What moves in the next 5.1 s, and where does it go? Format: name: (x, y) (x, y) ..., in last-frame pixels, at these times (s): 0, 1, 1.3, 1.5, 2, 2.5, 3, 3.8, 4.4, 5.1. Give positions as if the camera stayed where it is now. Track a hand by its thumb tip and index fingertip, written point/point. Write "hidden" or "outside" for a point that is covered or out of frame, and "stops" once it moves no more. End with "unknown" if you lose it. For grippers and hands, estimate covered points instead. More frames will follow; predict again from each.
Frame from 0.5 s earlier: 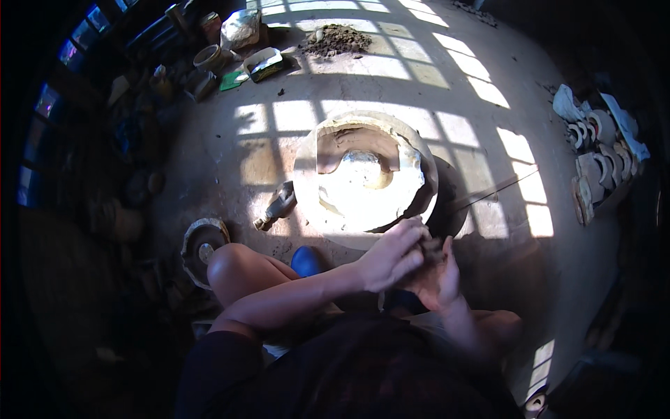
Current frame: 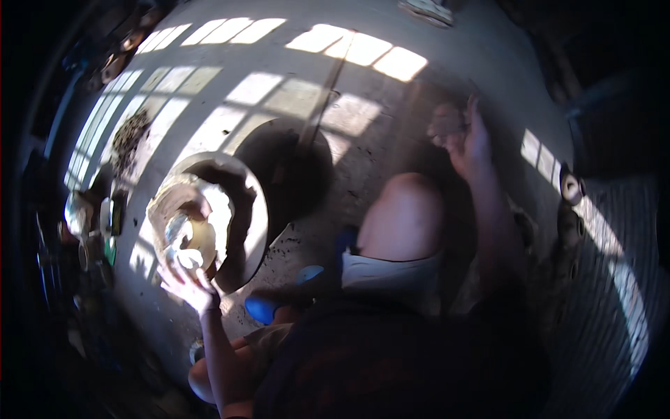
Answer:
flat brown clay slab: hidden (442, 199) (442, 199) (442, 199) (443, 193) (442, 192) (499, 195) (162, 258) (180, 263) (183, 256)
round white plaster mold: (189, 227) (186, 223) (188, 225) (177, 228) (189, 225) (185, 226) (198, 216) (197, 254) (197, 254) (183, 236)
left hand: (198, 264)/(173, 254) (162, 255)/(161, 255) (162, 258)/(163, 259) (158, 261)/(159, 262) (167, 259)/(157, 261) (166, 261)/(154, 263) (176, 257)/(170, 261) (167, 251)/(168, 242) (168, 258)/(163, 257) (164, 263)/(160, 265)
right hand: (465, 103)/(443, 113) (440, 189)/(466, 191) (445, 193)/(464, 192) (440, 191)/(460, 190) (451, 200)/(454, 200) (456, 200)/(458, 200) (506, 190)/(511, 190) (208, 219)/(205, 209) (212, 240)/(217, 234) (189, 227)/(170, 208)

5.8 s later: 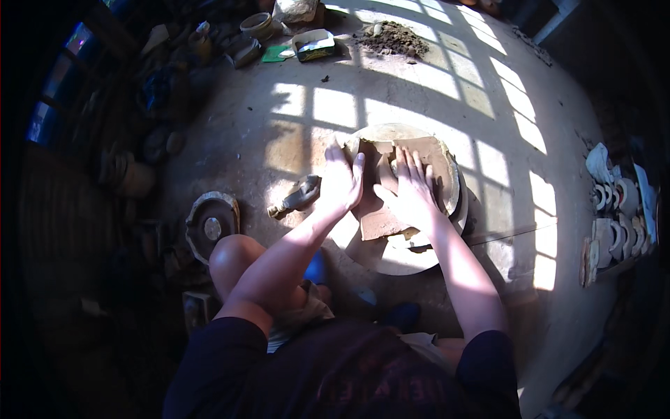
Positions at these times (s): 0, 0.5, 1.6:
left hand: (362, 159)/(339, 141) (362, 166)/(341, 147) (340, 172)/(337, 161)
right hand: (381, 187)/(396, 152) (384, 196)/(400, 153) (373, 160)/(372, 117)

